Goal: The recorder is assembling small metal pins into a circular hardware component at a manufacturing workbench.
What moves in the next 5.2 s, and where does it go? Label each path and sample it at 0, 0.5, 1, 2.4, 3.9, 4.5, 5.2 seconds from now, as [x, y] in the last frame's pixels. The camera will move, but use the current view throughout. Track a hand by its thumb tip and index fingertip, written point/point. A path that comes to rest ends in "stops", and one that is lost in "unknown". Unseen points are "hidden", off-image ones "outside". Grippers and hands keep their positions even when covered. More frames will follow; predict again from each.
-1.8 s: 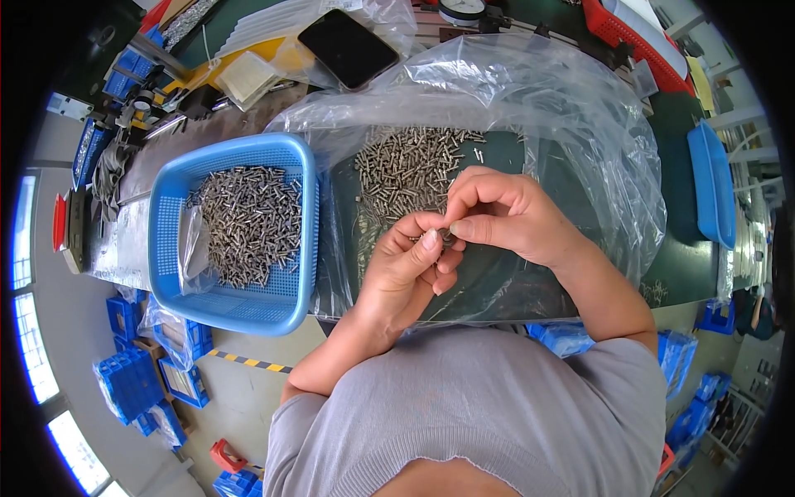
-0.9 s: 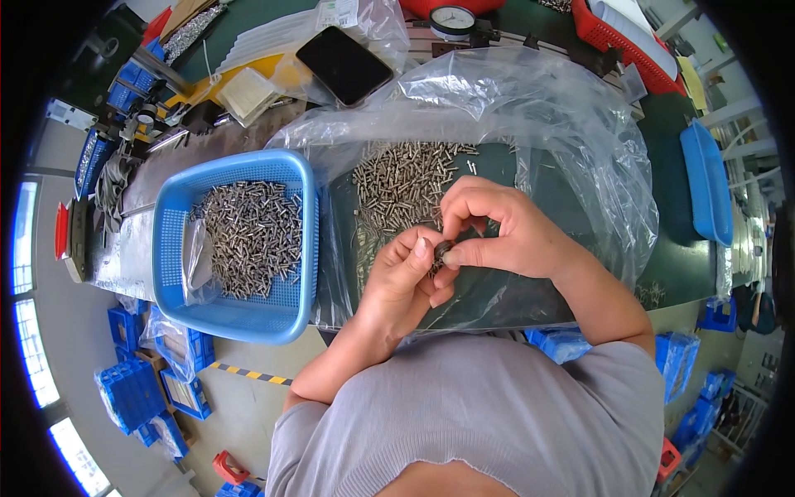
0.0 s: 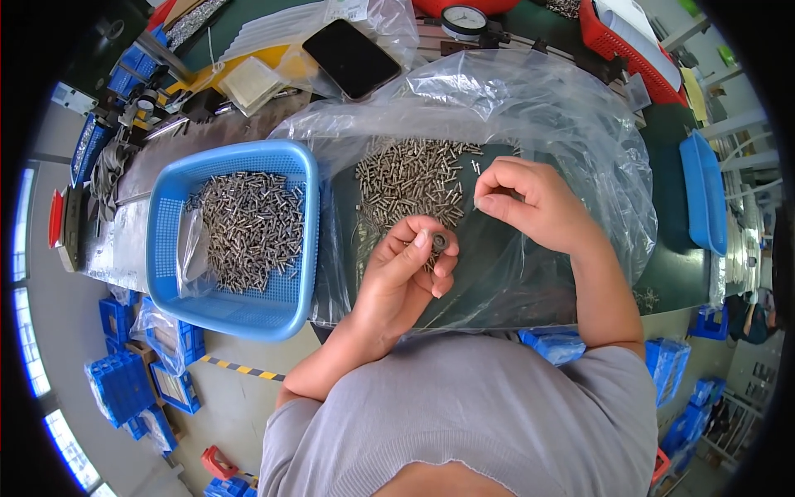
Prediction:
right hand: [483, 206]/[488, 201] [456, 243]/[459, 233] [457, 250]/[462, 236] [478, 199]/[478, 189] [456, 247]/[450, 227] [486, 195]/[483, 183] [449, 233]/[452, 223]

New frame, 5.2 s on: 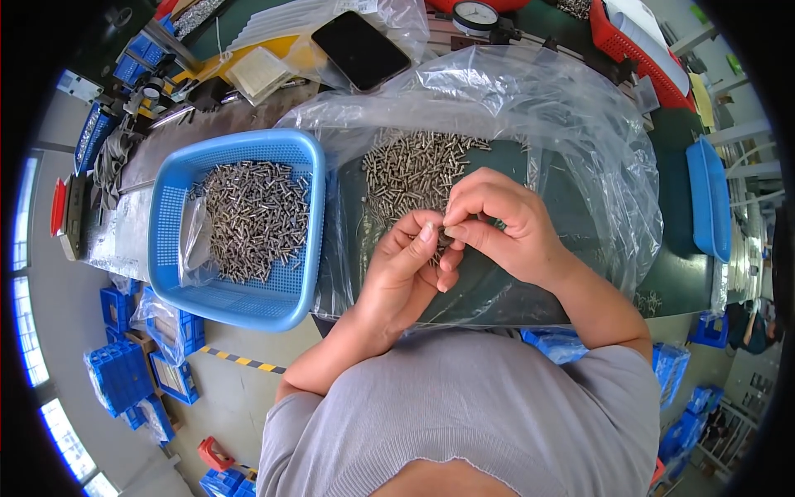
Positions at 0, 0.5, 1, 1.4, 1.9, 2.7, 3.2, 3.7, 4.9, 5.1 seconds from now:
right hand: [455, 228]/[459, 218] [459, 237]/[456, 223] [458, 239]/[458, 226] [456, 232]/[462, 224] [457, 234]/[461, 226] [458, 238]/[457, 221] [489, 195]/[485, 183] [478, 204]/[481, 195] [457, 238]/[461, 219] [465, 231]/[467, 215]

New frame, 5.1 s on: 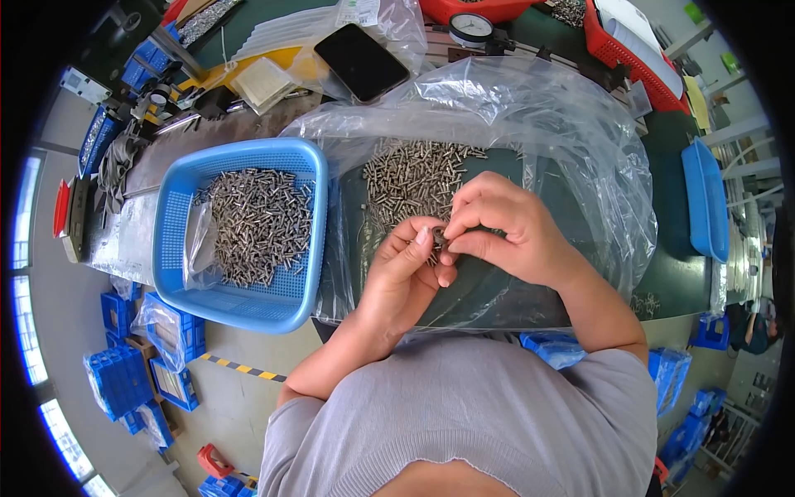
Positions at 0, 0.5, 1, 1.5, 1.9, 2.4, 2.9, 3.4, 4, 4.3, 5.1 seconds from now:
small metal pin: hidden [457, 208] [448, 231] hidden hidden hidden hidden hidden hidden hidden hidden
right hand: [462, 236]/[464, 220] [465, 208]/[471, 199] [458, 228]/[462, 223] [452, 239]/[456, 228] [455, 239]/[457, 223] [472, 198]/[465, 186] [466, 222]/[470, 215] [456, 243]/[459, 232] [461, 252]/[462, 237] [481, 202]/[476, 193] [460, 234]/[465, 232]

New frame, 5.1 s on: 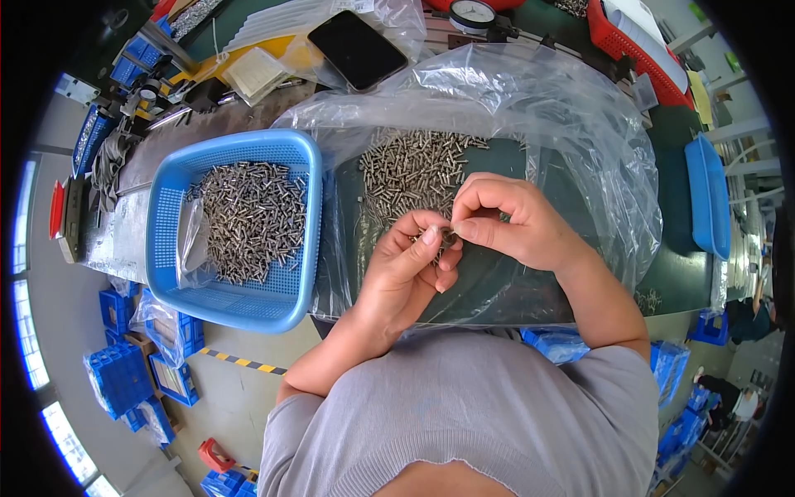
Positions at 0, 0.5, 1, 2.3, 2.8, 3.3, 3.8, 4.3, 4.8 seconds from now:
small metal pin: hidden hidden hidden hidden [461, 199] [458, 223] [448, 234] hidden hidden
right hand: [462, 229]/[467, 226] [454, 241]/[459, 226] [475, 212]/[477, 202] [456, 247]/[460, 226] [477, 200]/[473, 189] [470, 218]/[475, 212] [461, 238]/[466, 230] [456, 243]/[459, 224] [473, 206]/[473, 196]

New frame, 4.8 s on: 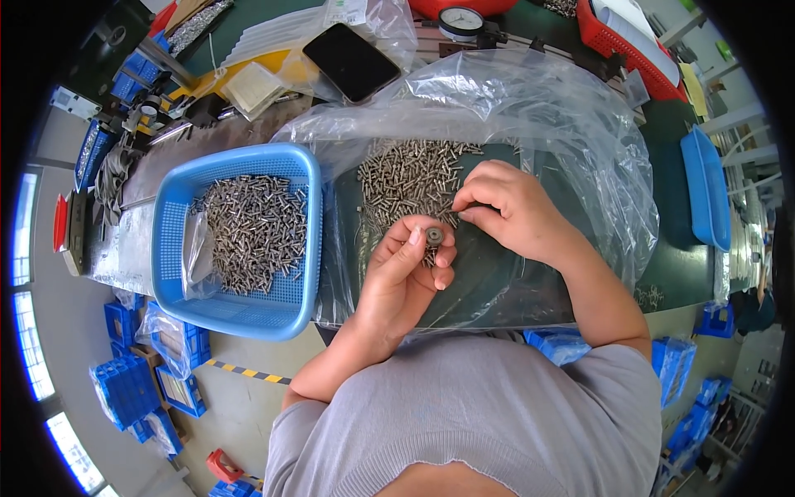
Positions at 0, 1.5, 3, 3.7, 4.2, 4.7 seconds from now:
right hand: [470, 212]/[469, 202] [456, 242]/[458, 235] unknown

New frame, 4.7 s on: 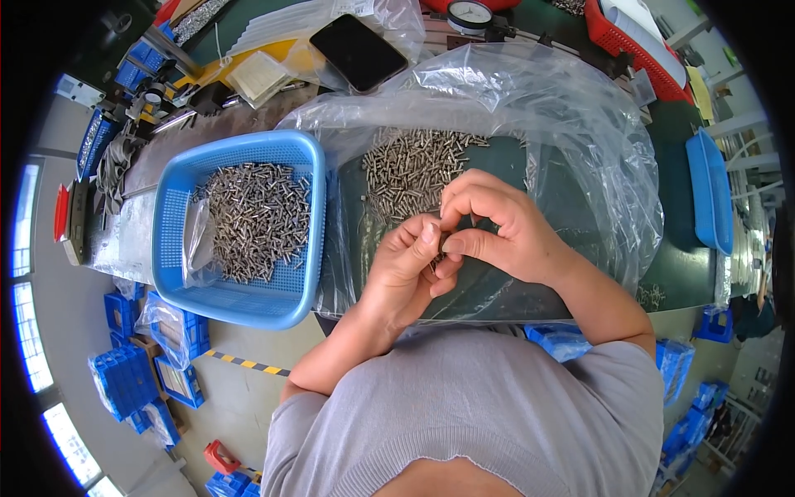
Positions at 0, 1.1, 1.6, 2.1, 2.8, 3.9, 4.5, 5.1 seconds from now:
small round metal ring component: [443, 241] [438, 230] [446, 237] [448, 233] [424, 226] [447, 239] [444, 234] [421, 226]
handful of small metal pins: [439, 258] [431, 248] [439, 253] [442, 250] [421, 243] [439, 255] [437, 250] [418, 242]
small metal pin: hidden [460, 213] [451, 235] hidden hidden hidden hidden hidden
left hand: [428, 221]/[446, 231] [417, 220]/[440, 220] [429, 222]/[447, 222] [435, 224]/[449, 227] [398, 224]/[422, 211] [429, 226]/[443, 225] [420, 222]/[443, 221] [395, 222]/[420, 211]
right hand: [450, 244]/[455, 224] [472, 218]/[476, 208] [459, 236]/[465, 227] [457, 240]/[466, 219] [465, 225]/[461, 211] [458, 228]/[458, 229] [458, 234]/[457, 220] [468, 222]/[462, 212]

